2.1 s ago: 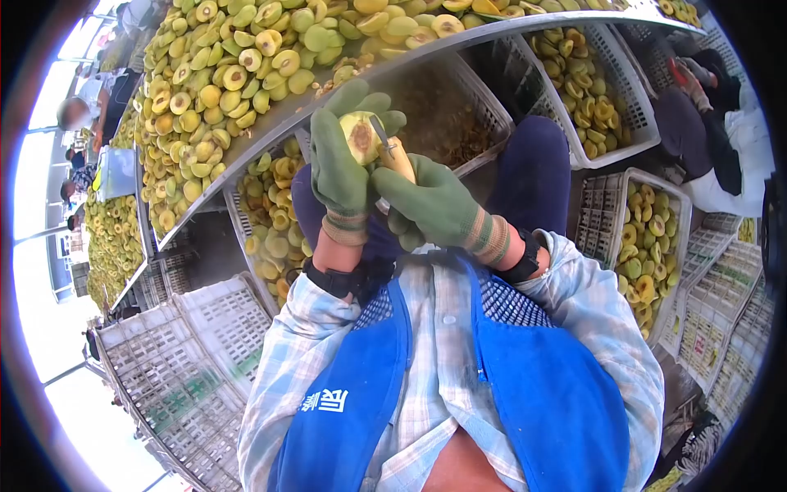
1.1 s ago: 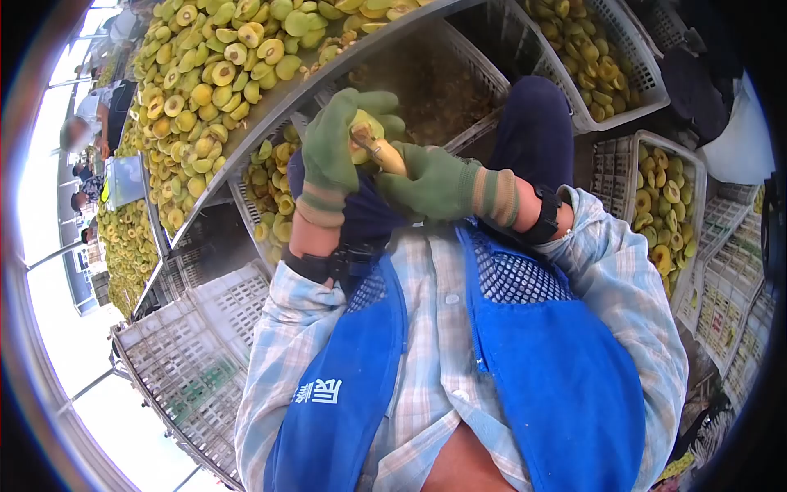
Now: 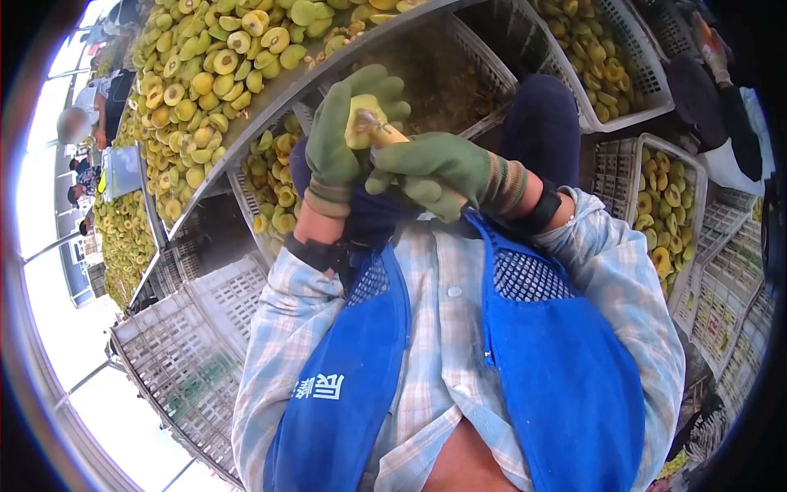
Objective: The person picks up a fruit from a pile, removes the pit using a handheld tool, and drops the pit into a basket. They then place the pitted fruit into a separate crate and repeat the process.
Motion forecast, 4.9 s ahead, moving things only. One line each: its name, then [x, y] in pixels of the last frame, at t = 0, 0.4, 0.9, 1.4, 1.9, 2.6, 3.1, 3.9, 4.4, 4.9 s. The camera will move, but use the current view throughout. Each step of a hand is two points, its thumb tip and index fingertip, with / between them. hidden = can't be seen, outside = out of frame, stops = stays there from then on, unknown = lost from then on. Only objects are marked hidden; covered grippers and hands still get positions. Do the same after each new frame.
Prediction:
wooden-handled pitting tool: [393, 140] [390, 150] [396, 149] [392, 136] [421, 120] [429, 117] [423, 104] [433, 103] [430, 104] [402, 38]
yellow-green peach half: [364, 121] [368, 131] [374, 129] [380, 114] [275, 143] hidden hidden hidden hidden hidden
left hand: [333, 86]/[376, 75] [352, 94]/[389, 90] [361, 95]/[396, 95] [346, 85]/[378, 73] [250, 128]/[262, 114] [216, 68]/[191, 75] [218, 6]/[202, 17] outside [268, 19]/[247, 7] [365, 67]/[327, 8]
right hand: [389, 159]/[385, 189] [388, 167]/[387, 196] [392, 175]/[397, 201] [397, 142]/[400, 167] [412, 117]/[393, 143] [420, 117]/[407, 136] [414, 102]/[401, 120] [424, 101]/[408, 118] [420, 102]/[407, 120] [379, 54]/[374, 75]

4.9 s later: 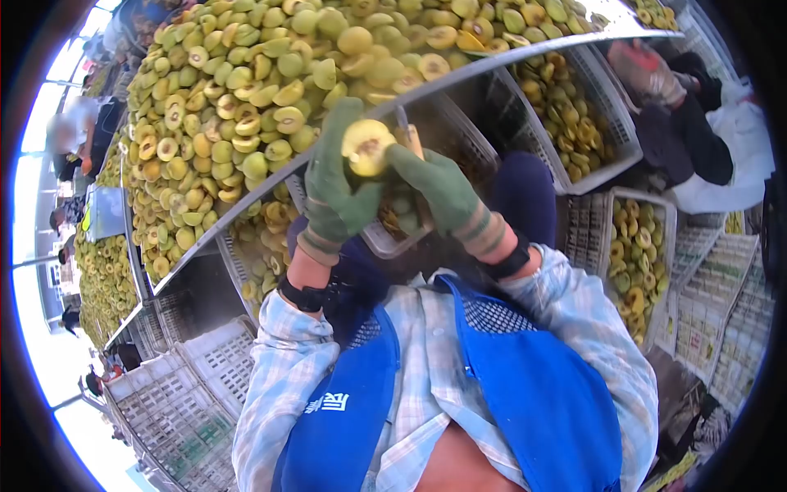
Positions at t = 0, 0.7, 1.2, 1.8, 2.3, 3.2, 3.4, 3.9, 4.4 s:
wooden-handled pitting tool: [413, 141] [416, 214] [418, 227] [416, 237] [426, 208] [423, 225] [420, 235] [414, 248] [411, 244]
yellow-green peach half: [368, 146] [367, 184] [387, 200] [389, 206] [389, 182] [394, 202] [397, 206] [382, 210] [383, 208]
left hand: [375, 166]/[346, 106] [336, 173]/[363, 138] [364, 192]/[378, 149] [362, 195]/[379, 154] [357, 164]/[389, 139] [366, 182]/[389, 147] [366, 191]/[390, 155] [357, 186]/[384, 161] [353, 189]/[380, 161]
right hand: [393, 159]/[385, 175] [401, 236]/[407, 250] [402, 253]/[405, 269] [402, 264]/[404, 273] [416, 234]/[411, 251] [410, 249]/[403, 258] [408, 259]/[402, 273] [402, 274]/[403, 280] [402, 276]/[402, 275]

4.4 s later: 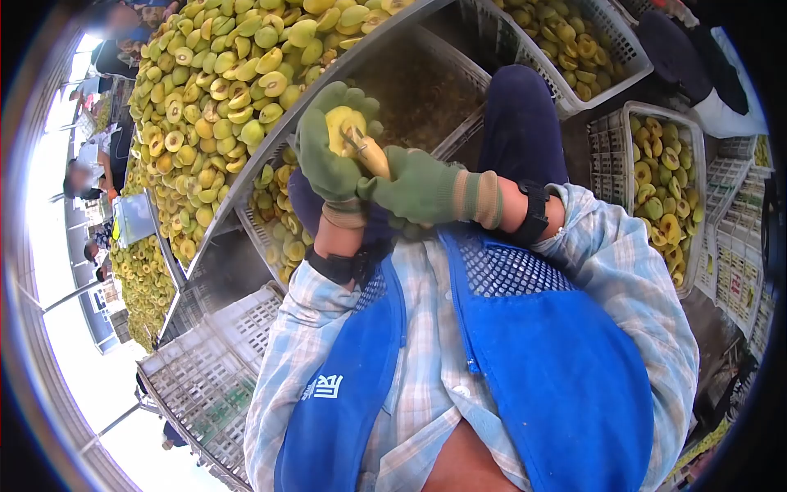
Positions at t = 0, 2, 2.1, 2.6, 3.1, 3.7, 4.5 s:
wooden-handled pitting tool: [373, 156] [369, 161] [370, 160] [369, 162] [353, 155] [361, 154] [342, 143]
left hand: [307, 115]/[335, 88] [325, 114]/[348, 103] [326, 117]/[350, 104] [328, 115]/[364, 107] [309, 110]/[339, 92] [320, 109]/[353, 97] [315, 102]/[343, 87]
right hand: [362, 188]/[374, 192] [372, 197]/[382, 186] [375, 201]/[383, 192] [370, 195]/[378, 202] [343, 182]/[363, 182] [360, 189]/[379, 167] [339, 157]/[330, 180]

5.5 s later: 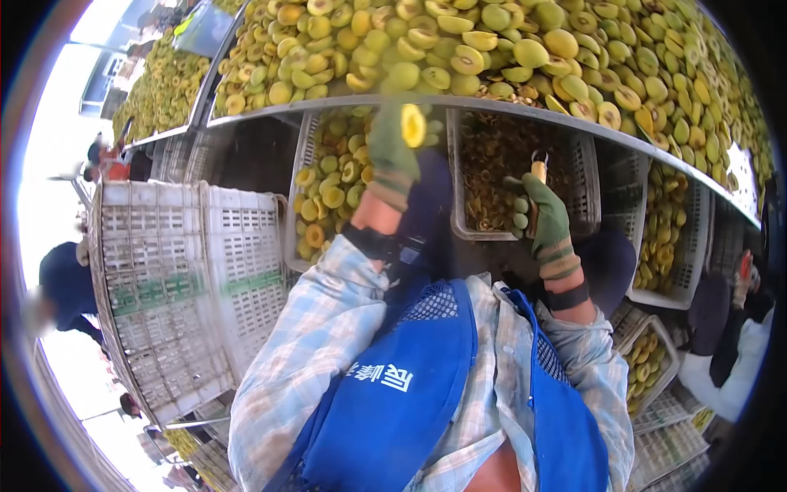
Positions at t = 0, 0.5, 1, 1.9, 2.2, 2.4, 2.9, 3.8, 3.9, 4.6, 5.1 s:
wooden-handled pitting tool: [539, 178] [509, 183] hidden hidden hidden hidden hidden [461, 221] [464, 214] [515, 177] [541, 168]
yellow-green peach half: hidden hidden hidden [427, 141] [432, 173] [436, 197] [445, 265] [440, 225] [444, 219] [496, 184] [523, 173]
metal platform cart: hidden hidden [226, 398] [226, 398] [226, 398] [226, 398] [226, 398] [241, 388] [242, 395] [287, 422] [304, 411]
left hand: [389, 100]/[413, 97] [369, 125]/[367, 119] [423, 68]/[391, 44] [414, 113]/[428, 111] [439, 207]/[451, 173] [408, 256]/[422, 220] [231, 385]/[231, 385] [205, 391]/[200, 390] [215, 404]/[208, 402] [313, 476]/[302, 473] [337, 472]/[331, 472]
right hand: [531, 176]/[509, 183] [503, 183]/[494, 194] [496, 184]/[491, 193] [463, 175]/[443, 196] [442, 214]/[421, 228] [437, 247]/[416, 255] [463, 256]/[435, 266] [455, 218]/[428, 226] [459, 211]/[432, 220] [511, 177]/[487, 184] [536, 170]/[514, 173]

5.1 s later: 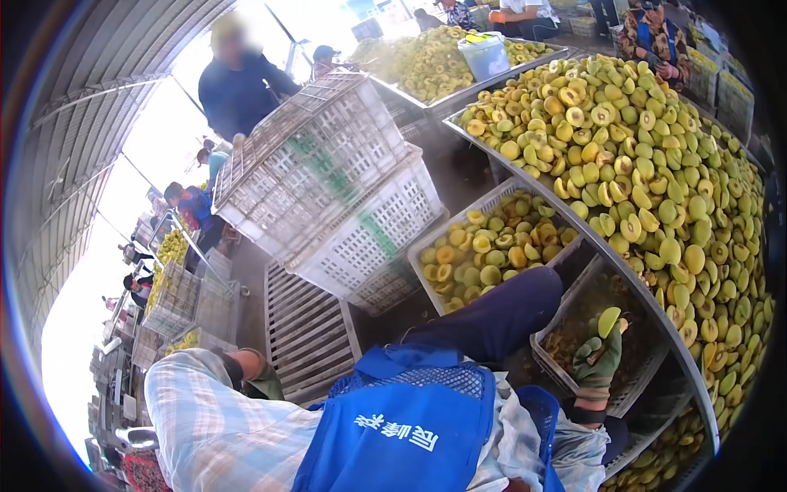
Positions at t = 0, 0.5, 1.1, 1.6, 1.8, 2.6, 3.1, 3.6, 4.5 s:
wooden-handled pitting tool: [621, 326] [593, 315] [554, 306] [541, 304] [531, 312] [519, 337] [526, 326] [544, 315] [571, 315]
yellow-green peach half: [609, 321] [578, 311] [525, 308] [514, 295] [512, 283] [517, 314] [528, 298] [499, 242] [472, 145]
left hand: [265, 386]/[260, 382] [302, 396]/[299, 394] [398, 312]/[405, 307] [514, 269]/[533, 290] [516, 253]/[539, 277] [534, 282]/[539, 310] [545, 279]/[556, 289] [518, 220]/[522, 242] [486, 119]/[494, 147]
right hand: [618, 325]/[604, 316] [593, 311]/[575, 309] [537, 306]/[526, 308] [520, 297]/[522, 296] [517, 311]/[520, 312] [501, 344]/[510, 349] [509, 329]/[504, 336] [525, 319]/[519, 326] [555, 314]/[551, 317]

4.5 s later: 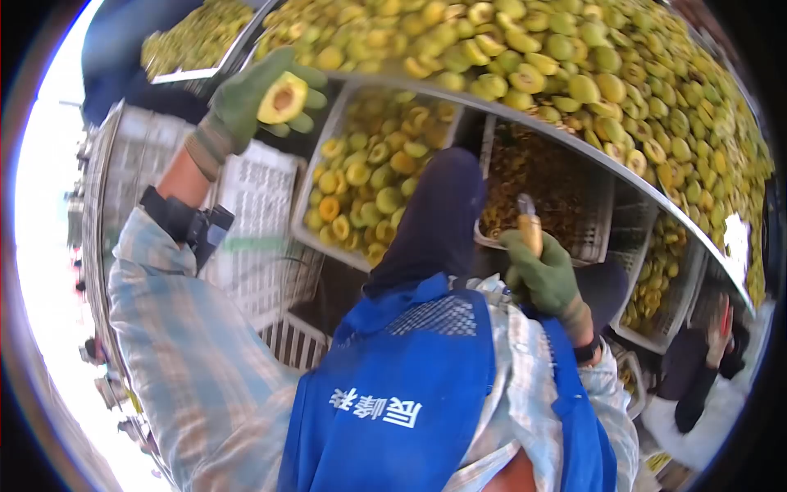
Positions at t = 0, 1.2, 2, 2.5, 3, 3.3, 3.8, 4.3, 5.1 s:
wooden-handled pitting tool: [530, 231] [505, 236] [498, 247] [464, 236] [489, 239] [529, 233] [553, 220] [563, 225] [536, 228]
yellow-green peach half: [283, 98] [493, 208] [492, 230] [452, 210] [480, 203] [526, 205] [420, 121] hidden hidden
left hand: [283, 51]/[315, 80] [514, 175]/[520, 196] [506, 202]/[514, 215] [447, 174]/[479, 184] [480, 166]/[502, 175] [525, 179]/[536, 173] [418, 95]/[422, 88] [540, 82]/[520, 63] [507, 146]/[545, 171]
right hand: [513, 243]/[506, 241] [495, 263]/[502, 255] [480, 280]/[478, 272] [456, 260]/[452, 258] [483, 259]/[460, 271] [522, 245]/[501, 256] [546, 218]/[525, 224] [556, 221]/[538, 226] [523, 241]/[513, 246]

